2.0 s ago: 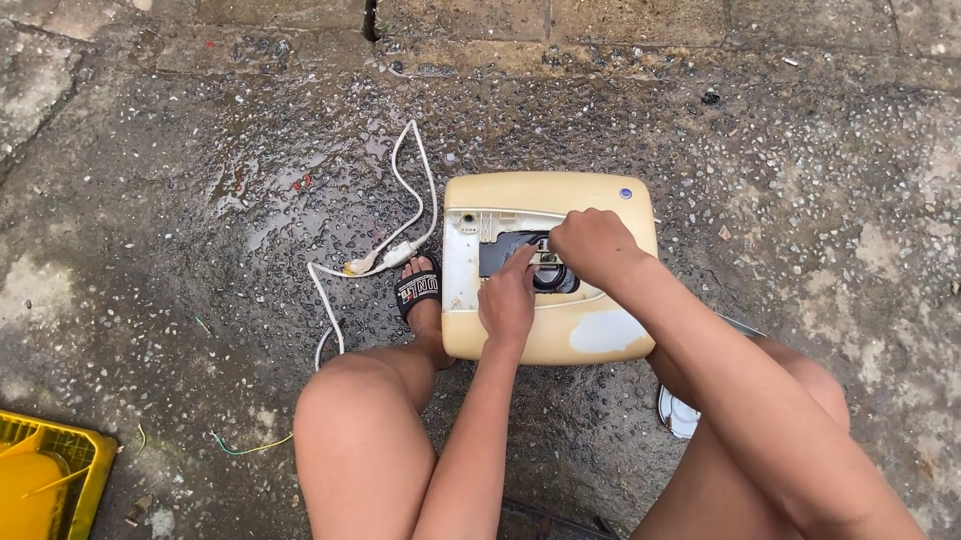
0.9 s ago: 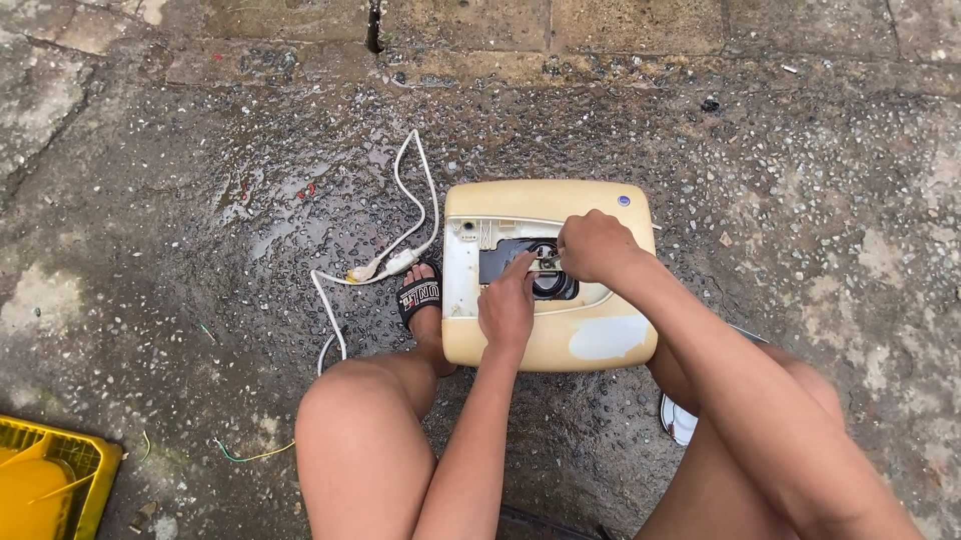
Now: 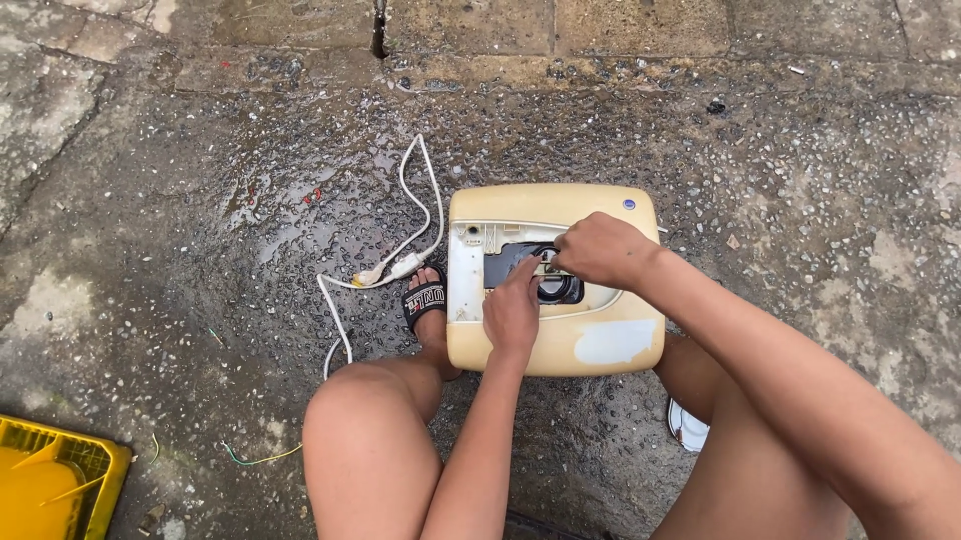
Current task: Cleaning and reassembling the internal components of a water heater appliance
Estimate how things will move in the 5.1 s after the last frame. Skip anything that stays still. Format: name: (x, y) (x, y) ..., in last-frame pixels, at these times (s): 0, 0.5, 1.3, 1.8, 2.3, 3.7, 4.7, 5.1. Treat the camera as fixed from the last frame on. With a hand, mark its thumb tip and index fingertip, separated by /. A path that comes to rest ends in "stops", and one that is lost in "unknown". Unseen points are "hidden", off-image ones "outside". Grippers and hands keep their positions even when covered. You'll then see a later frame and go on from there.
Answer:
small metal socket wrench: (550, 255) (556, 255) (549, 257) (556, 256) (576, 254) (560, 252) stops
left hand: (533, 280)/(539, 262) (534, 282)/(539, 263) (534, 281)/(541, 265) (534, 281)/(542, 263) (547, 288)/(542, 251) (549, 263)/(546, 265) stops
right hand: (572, 251)/(577, 262) (580, 258)/(583, 260) (570, 251)/(579, 261) (579, 261)/(583, 263) (595, 250)/(595, 258) (574, 251)/(576, 254) stops

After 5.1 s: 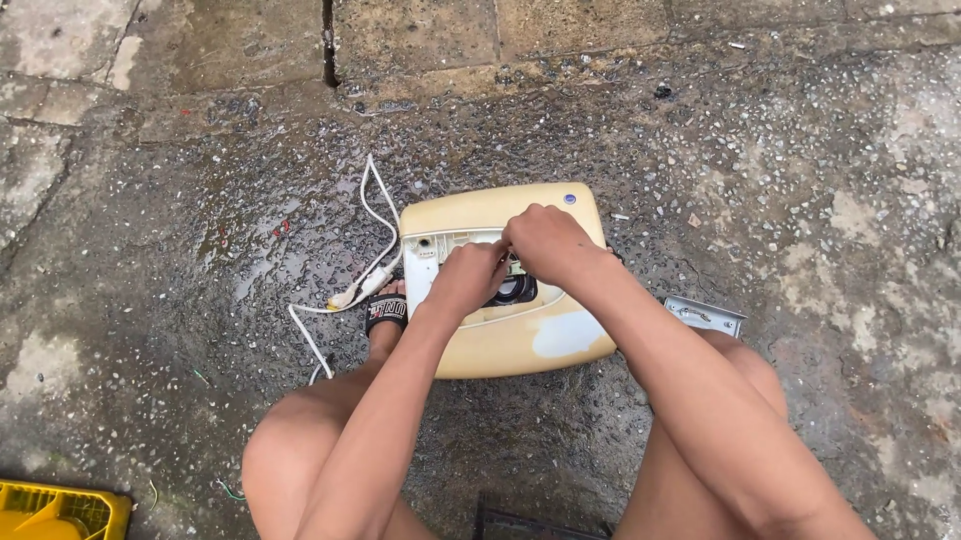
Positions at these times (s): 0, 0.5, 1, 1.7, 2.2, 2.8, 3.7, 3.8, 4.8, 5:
small metal socket wrench: (506, 253) hidden hidden (512, 248) (508, 250) (482, 259) (446, 272) (430, 260) (393, 282) (417, 313)
left hand: (499, 263)/(503, 262) (499, 265)/(500, 269) (499, 261)/(504, 263) (497, 260)/(502, 260) (495, 264)/(501, 254) (491, 264)/(493, 264) (452, 285)/(441, 286) (438, 277)/(435, 273) (416, 311)/(418, 317) (429, 312)/(436, 311)
right hand: (519, 248)/(523, 247) (525, 245)/(524, 245) (526, 250)/(528, 244) (521, 247)/(526, 242) (519, 246)/(528, 237) (516, 246)/(521, 255) outside outside (852, 433)/(848, 419) (843, 309)/(839, 296)

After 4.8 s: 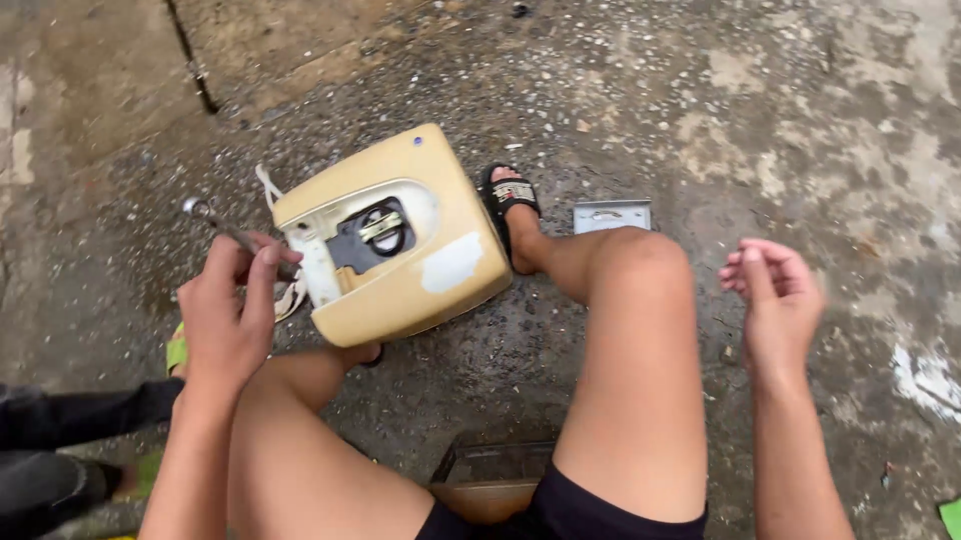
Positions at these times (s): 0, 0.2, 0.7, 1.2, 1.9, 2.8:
small metal socket wrench: (233, 233) (263, 254) (337, 196) (367, 200) hidden hidden
left hand: (270, 255)/(275, 260) (272, 249)/(284, 248) (347, 217)/(343, 219) (371, 217)/(374, 210) (370, 218)/(372, 214) (376, 218)/(376, 227)
right hand: (745, 259)/(740, 248) (651, 130)/(646, 119) (394, 151)/(384, 139) (366, 195)/(375, 192) (366, 189)/(383, 188) (382, 196)/(395, 201)

